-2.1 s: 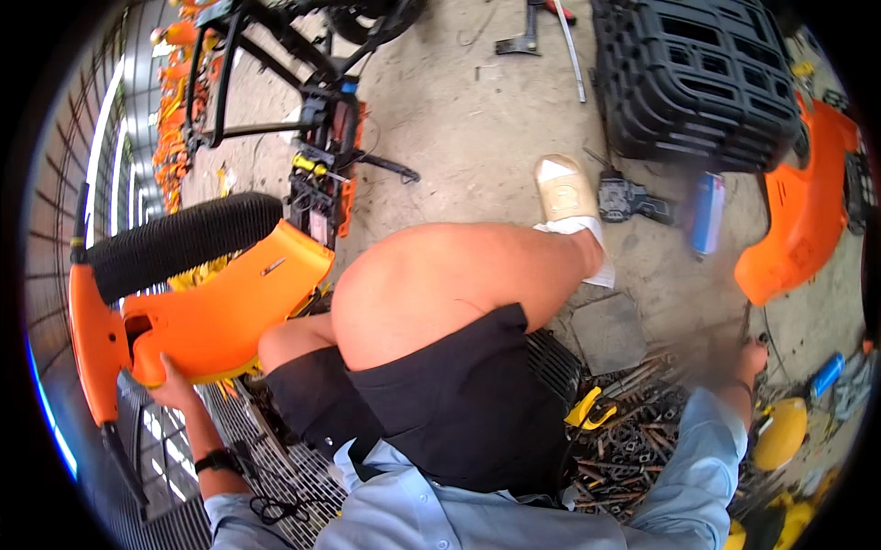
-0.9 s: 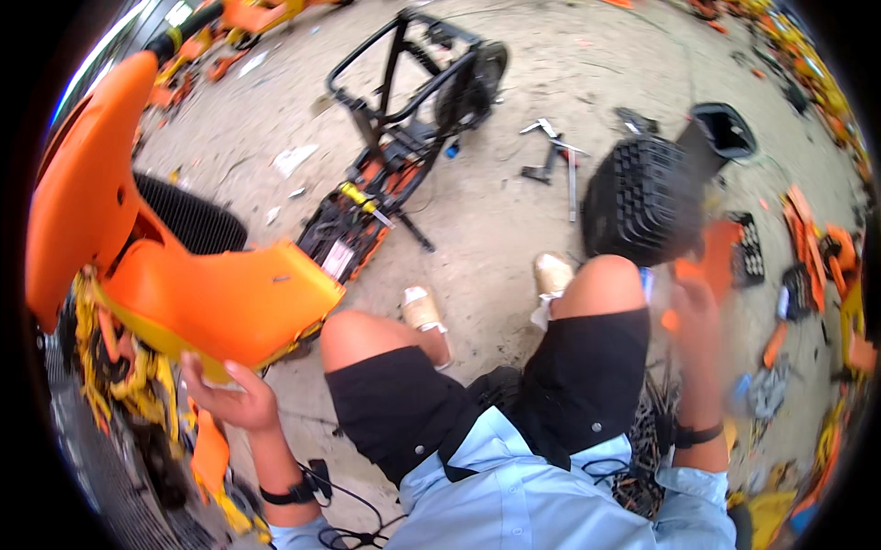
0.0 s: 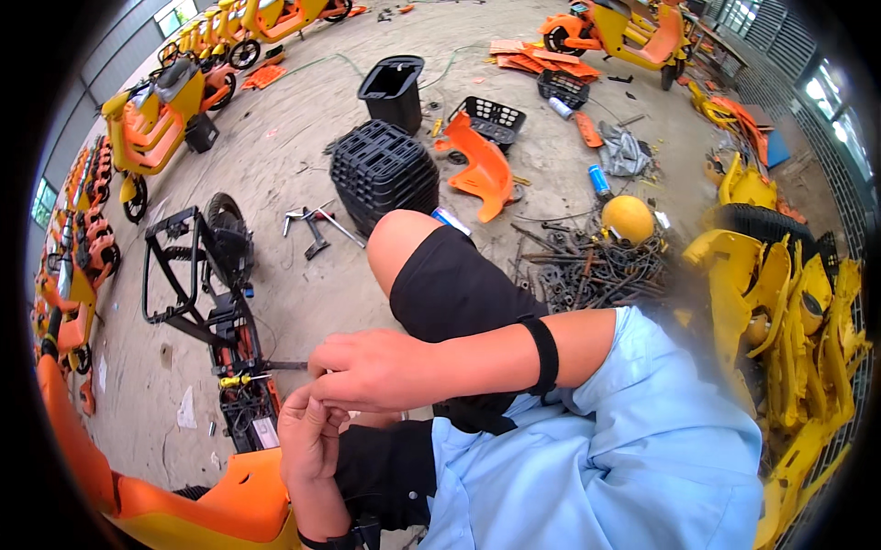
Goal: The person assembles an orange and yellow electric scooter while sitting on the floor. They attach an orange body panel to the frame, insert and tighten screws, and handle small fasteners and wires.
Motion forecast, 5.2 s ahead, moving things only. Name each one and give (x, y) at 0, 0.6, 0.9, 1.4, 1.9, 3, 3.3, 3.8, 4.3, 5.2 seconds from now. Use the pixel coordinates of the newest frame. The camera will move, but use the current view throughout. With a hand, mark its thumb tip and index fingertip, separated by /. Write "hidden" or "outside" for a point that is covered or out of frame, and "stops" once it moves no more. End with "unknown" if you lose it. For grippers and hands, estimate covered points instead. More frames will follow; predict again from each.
handful of small dark bolts: (319, 396) (326, 302) hidden hidden hidden hidden hidden (335, 289) (347, 309) hidden
left hand: (311, 397)/(321, 382) (320, 290)/(317, 294) (298, 276)/(300, 282) (289, 320)/(288, 328) (289, 324)/(283, 335) (323, 296)/(324, 301) (327, 298)/(327, 302) (342, 287)/(342, 291) (341, 302)/(344, 304) (347, 312)/(346, 313)
right hand: (342, 409)/(326, 398) (532, 161)/(530, 163) (587, 202)/(587, 204) (574, 208)/(577, 207) (568, 211)/(570, 211) (570, 215)/(574, 215) (564, 221)/(570, 220) (562, 210)/(565, 211) (566, 198)/(561, 202) (517, 212)/(516, 213)

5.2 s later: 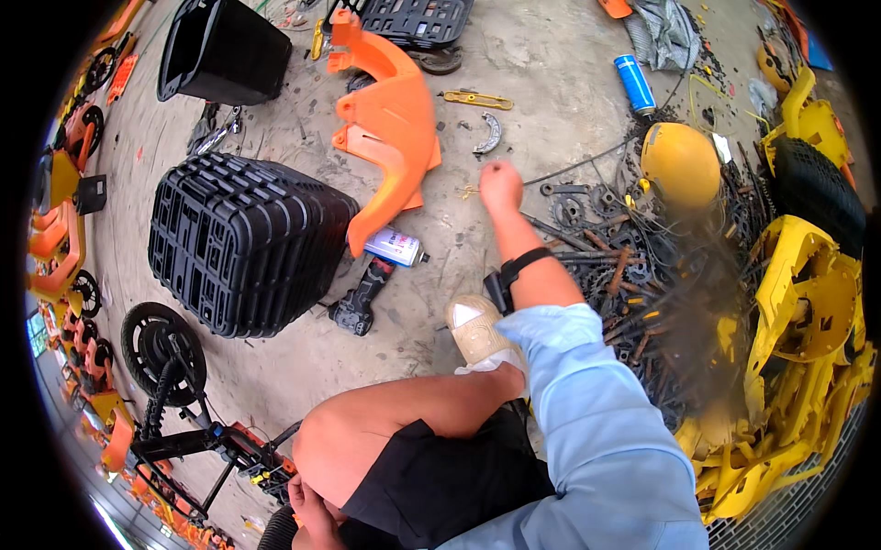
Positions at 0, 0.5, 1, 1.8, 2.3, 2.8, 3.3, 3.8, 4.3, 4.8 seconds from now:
handful of small dark bolts: hidden hidden (293, 481) (270, 534) (258, 547) outside outside outside (242, 513) outside
small metal screw: hidden hidden (540, 202) outside hidden hidden hidden (238, 548) (217, 500) (240, 523)
left hand: (307, 479)/(307, 473) (305, 478)/(310, 476) (285, 478)/(290, 472) (263, 538)/(260, 529) outside/(249, 543) outside/(261, 549) outside outside (238, 519)/(237, 510) outside
right hand: (488, 168)/(487, 167) (471, 154)/(485, 157) (553, 201)/(550, 210) outside unknown

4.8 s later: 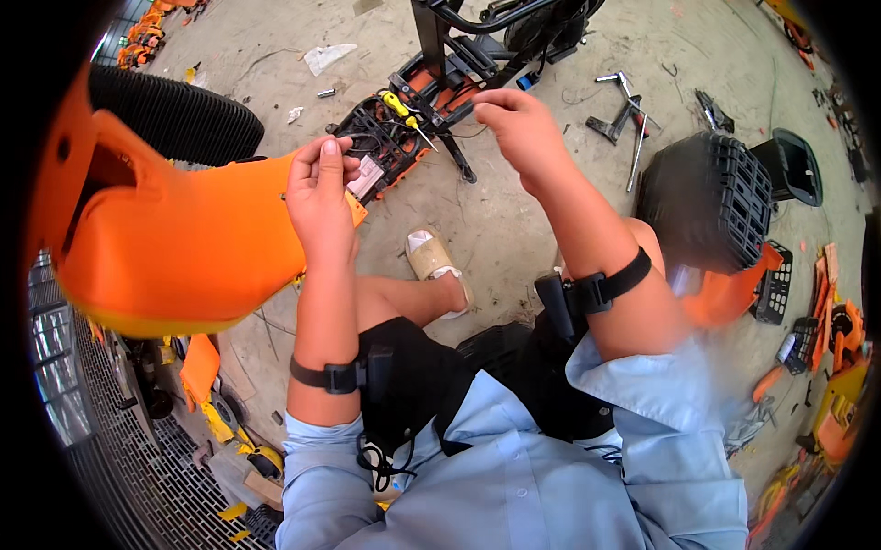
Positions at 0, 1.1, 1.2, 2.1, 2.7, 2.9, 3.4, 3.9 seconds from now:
handful of small dark bolts: (340, 157) (401, 163) (410, 164) (349, 151) (356, 136) stops
small green metal clip: hidden (464, 125) (455, 127) (455, 160) (455, 160) (455, 160) (448, 160) (468, 172)
small metal screw: (472, 103) (431, 115) (421, 114) hidden hidden hidden hidden hidden
left hand: (329, 145)/(335, 139) (388, 143)/(412, 144) (391, 141)/(417, 142) (323, 134)/(350, 132) (330, 123)/(356, 124) stops
right hand: (477, 103)/(473, 100) (451, 102)/(443, 115) (441, 102)/(434, 118) (488, 185)/(494, 182) (485, 210)/(489, 199) (485, 209)/(488, 201) (485, 203)/(491, 201) (508, 215)/(518, 210)

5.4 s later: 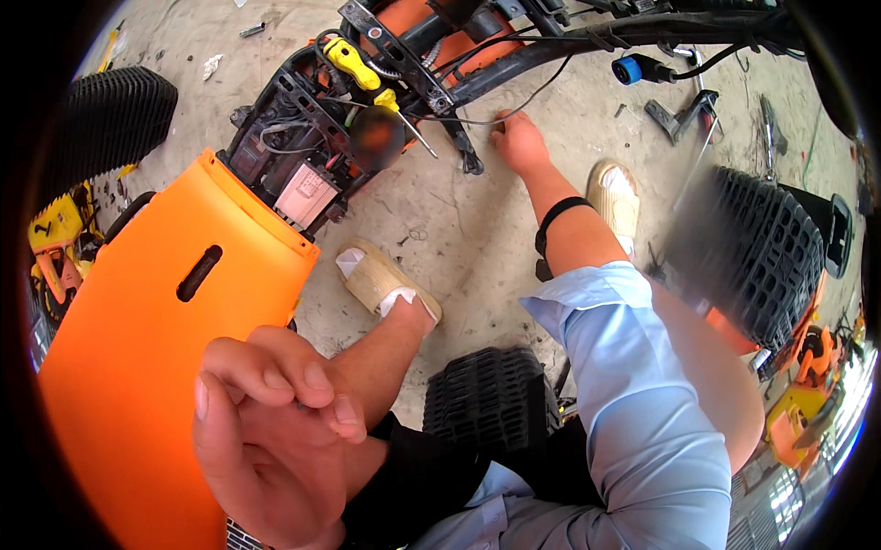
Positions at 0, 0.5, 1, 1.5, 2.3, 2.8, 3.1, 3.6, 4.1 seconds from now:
handful of small dark bolts: hidden hidden hidden hidden hidden hidden (345, 419) (347, 455) outside
small green metal clip: hidden hidden (515, 115) (492, 163) (489, 164) (492, 163) (503, 172) outside outside
left hand: (192, 371)/(267, 391) (192, 374)/(263, 396) (190, 390)/(258, 409) (218, 394)/(289, 412) (224, 392)/(295, 406) (229, 390)/(300, 405) (225, 392)/(307, 397) (418, 433)/(417, 386) (587, 528)/(616, 529)
right hand: (497, 132)/(498, 122) (474, 134)/(466, 128) (504, 122)/(504, 118) (488, 173)/(486, 160) (490, 167)/(488, 162) (491, 164)/(490, 161) (496, 164)/(495, 159) (550, 269)/(546, 250) (625, 515)/(625, 497)

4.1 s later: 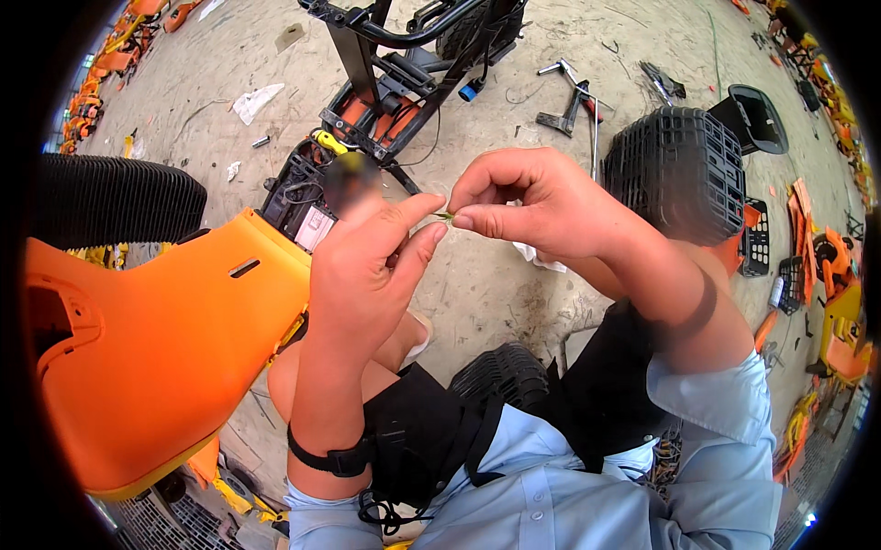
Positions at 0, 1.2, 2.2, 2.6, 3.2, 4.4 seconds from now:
small green metal clip: (446, 216) (395, 185) (340, 169) (344, 170) (339, 174) hidden
small metal screw: hidden (439, 123) (362, 176) (357, 183) (366, 181) hidden
left hand: (438, 233)/(434, 200) (388, 197)/(396, 189) (334, 183)/(356, 169) (336, 187)/(355, 173) (332, 191)/(355, 177) (446, 313)/(442, 309)
right hand: (465, 222)/(457, 211) (441, 105)/(442, 128) (379, 183)/(372, 168) (372, 188)/(365, 166) (381, 190)/(375, 170) (525, 45)/(526, 44)

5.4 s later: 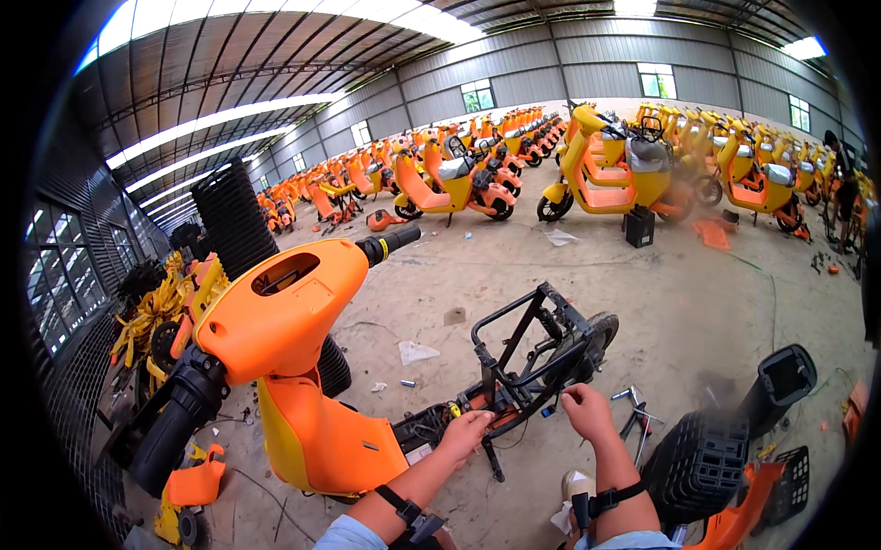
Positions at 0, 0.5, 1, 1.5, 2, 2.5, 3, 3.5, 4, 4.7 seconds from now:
handful of small dark bolts: hidden (482, 458) (483, 448) (460, 438) (450, 437) (451, 437) (462, 442) (416, 430) (421, 433) (428, 442)
small metal screw: (562, 393) (532, 417) (490, 429) (467, 426) (458, 424) hidden hidden hidden hidden hidden
left hand: (487, 416)/(495, 417) (480, 446)/(486, 441) (479, 432)/(492, 437) (450, 428)/(469, 427) (442, 428)/(455, 423) (443, 426)/(454, 440) (457, 431)/(466, 442) (412, 415)/(422, 423) (415, 416)/(421, 432) (426, 417)/(429, 430)
right hand: (565, 397)/(567, 394) (532, 422)/(535, 418) (497, 430)/(500, 425) (474, 431)/(474, 424) (466, 430)/(464, 423) (459, 439)/(458, 431) (470, 440)/(471, 433) (483, 440)/(488, 433) (484, 455)/(495, 450) (722, 432)/(730, 430)

